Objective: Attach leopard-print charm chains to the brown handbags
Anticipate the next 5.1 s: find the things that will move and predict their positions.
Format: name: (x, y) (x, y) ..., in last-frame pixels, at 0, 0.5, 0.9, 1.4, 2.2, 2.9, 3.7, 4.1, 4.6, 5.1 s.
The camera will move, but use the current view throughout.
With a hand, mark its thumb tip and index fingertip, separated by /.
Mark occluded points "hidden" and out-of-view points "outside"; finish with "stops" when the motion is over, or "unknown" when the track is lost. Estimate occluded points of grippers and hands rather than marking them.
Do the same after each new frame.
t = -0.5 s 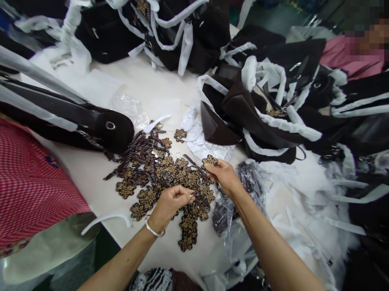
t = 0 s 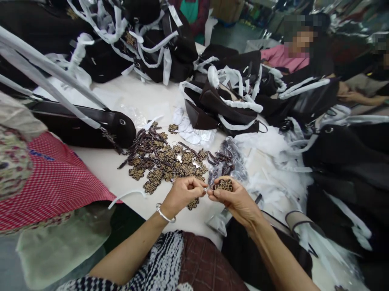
leopard-print flower charm: (224, 186) (242, 230) (235, 228) (233, 214) (209, 194) (275, 194) outside outside outside outside
braided chain with metal ring: (206, 190) (218, 223) (216, 220) (216, 210) (205, 196) (248, 192) outside outside outside outside
left hand: (204, 190)/(203, 194) (215, 225)/(219, 231) (213, 221)/(218, 225) (212, 214)/(219, 217) (208, 187)/(210, 190) (197, 174)/(200, 170) (277, 247)/(274, 248) outside outside outside
right hand: (215, 191)/(217, 181) (224, 232)/(228, 223) (221, 226)/(224, 220) (219, 212)/(224, 209) (207, 197)/(206, 185) (274, 179)/(267, 182) (325, 287)/(322, 284) outside outside outside

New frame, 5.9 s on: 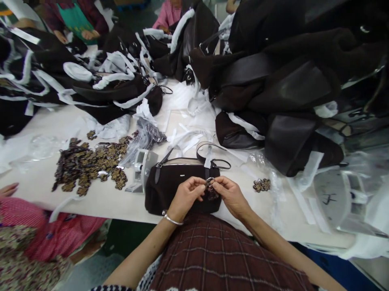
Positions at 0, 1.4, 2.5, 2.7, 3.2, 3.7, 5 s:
braided chain with metal ring: (210, 188) (213, 183) (211, 181) (211, 181) (209, 181) stops
left hand: (206, 186)/(204, 185) (209, 161)/(205, 165) (205, 160)/(202, 166) stops
right hand: (213, 184)/(212, 184) (211, 167)/(212, 171) (210, 165)/(212, 168) stops

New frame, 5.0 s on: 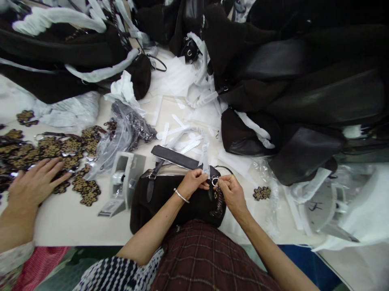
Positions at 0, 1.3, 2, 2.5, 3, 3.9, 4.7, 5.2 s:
braided chain with metal ring: (218, 196) (215, 196) (214, 196) (213, 196) (211, 196) (213, 195) (211, 195) (210, 197)
right hand: (219, 179)/(219, 180) (217, 178)/(216, 178) (216, 176)/(215, 177) (215, 176)/(214, 177) (211, 176)/(212, 179) (214, 175)/(212, 175) (211, 174)/(209, 174) (211, 174)/(209, 174)

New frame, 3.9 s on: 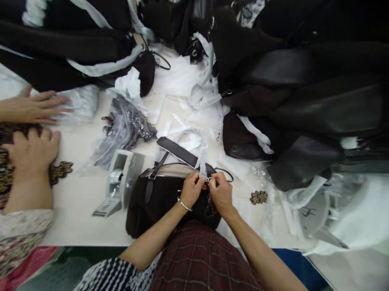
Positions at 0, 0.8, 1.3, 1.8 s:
braided chain with metal ring: (210, 198) (207, 198) (206, 200) (174, 153)
right hand: (211, 178)/(209, 178) (208, 177)/(206, 176) (208, 177)/(206, 176) (168, 127)/(171, 130)

